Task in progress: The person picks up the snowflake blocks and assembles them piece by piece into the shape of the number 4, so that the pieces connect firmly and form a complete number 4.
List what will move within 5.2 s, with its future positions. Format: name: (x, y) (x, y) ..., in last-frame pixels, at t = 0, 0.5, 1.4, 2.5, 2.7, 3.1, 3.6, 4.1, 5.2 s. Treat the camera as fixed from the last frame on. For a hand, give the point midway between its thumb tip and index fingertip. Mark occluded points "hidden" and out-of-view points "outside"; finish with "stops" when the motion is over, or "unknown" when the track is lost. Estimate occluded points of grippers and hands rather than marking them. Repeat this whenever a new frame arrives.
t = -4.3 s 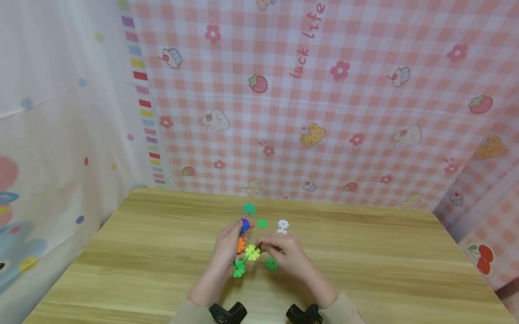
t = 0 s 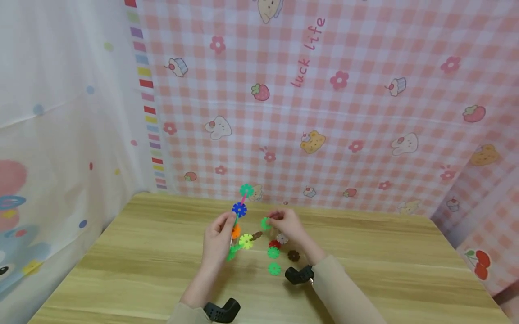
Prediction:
multicolored snowflake block assembly: (236, 232) (237, 233) (241, 235) (247, 239) (246, 239) (246, 239) (243, 236) (240, 234) (237, 233)
green snowflake block: (266, 223) (272, 228) (269, 235) (273, 234) (272, 233) (271, 234) (271, 234) (268, 233) (265, 230)
left hand: (237, 213) (240, 214) (243, 215) (251, 218) (249, 217) (249, 218) (246, 216) (242, 214) (239, 214)
right hand: (264, 217) (273, 223) (268, 233) (269, 228) (269, 229) (268, 231) (267, 229) (280, 234) (288, 252)

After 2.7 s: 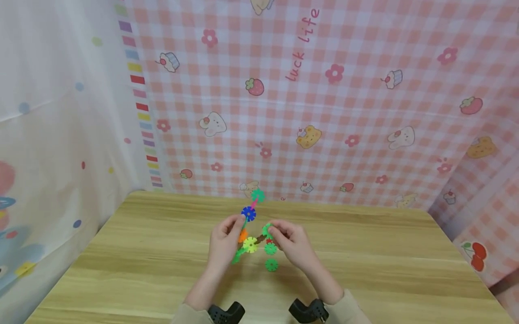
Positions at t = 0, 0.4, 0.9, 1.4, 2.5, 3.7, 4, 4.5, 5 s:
multicolored snowflake block assembly: (242, 236) (242, 236) (239, 233) (236, 232) (233, 230) (235, 231) stops
brown snowflake block: (290, 252) (290, 252) (290, 252) (290, 252) (289, 251) (282, 224) (278, 225) (278, 227) (274, 223)
left hand: (245, 215) (245, 216) (242, 213) (238, 211) (235, 211) (237, 211) stops
right hand: (265, 226) (264, 228) (263, 226) (277, 231) (285, 249) (278, 222) (276, 222) (274, 223) (270, 216)

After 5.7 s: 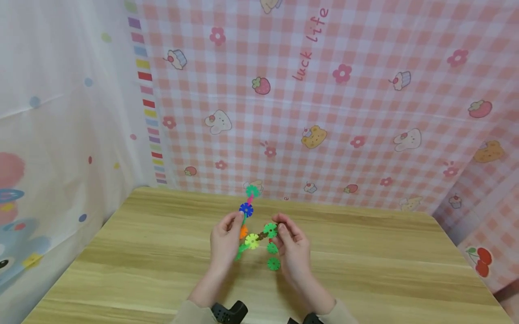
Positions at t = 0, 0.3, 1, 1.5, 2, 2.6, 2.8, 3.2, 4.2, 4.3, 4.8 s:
green snowflake block: (272, 248) (272, 248) (272, 248) (272, 248) (273, 249) (277, 246) (287, 228) (292, 217) (288, 219) stops
right hand: (276, 215) (277, 214) (287, 213) (276, 233) (269, 244) (275, 239) (284, 224) (290, 215) (286, 219) stops

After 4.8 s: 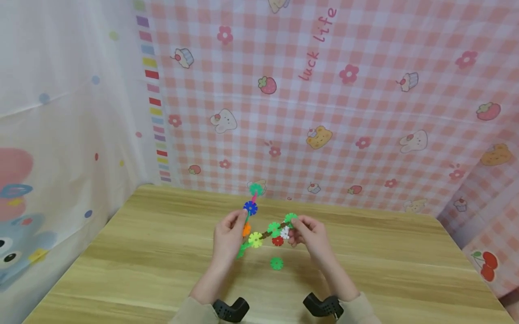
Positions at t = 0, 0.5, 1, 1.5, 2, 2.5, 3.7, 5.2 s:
multicolored snowflake block assembly: (247, 230) (252, 238) (254, 238) (265, 217) (265, 218) (260, 218) (246, 211) (243, 209)
brown snowflake block: (266, 234) (269, 247) (271, 249) (281, 233) (281, 234) (276, 235) (263, 224) (262, 223)
green snowflake block: (274, 229) (279, 245) (280, 247) (290, 233) (291, 234) (285, 236) (274, 224) (272, 223)
brown snowflake block: (283, 225) (289, 241) (290, 244) (300, 233) (301, 233) hidden (284, 222) (281, 222)
green snowflake block: (290, 221) (296, 237) (297, 241) (309, 231) (309, 231) (304, 234) (292, 221) (290, 220)
left hand: (247, 210) (257, 219) (258, 220) (260, 216) (278, 231) (277, 229) (264, 218) (262, 216)
right hand: (288, 221) (279, 235) (280, 246) (290, 232) (290, 234) (285, 236) (274, 260) (280, 259)

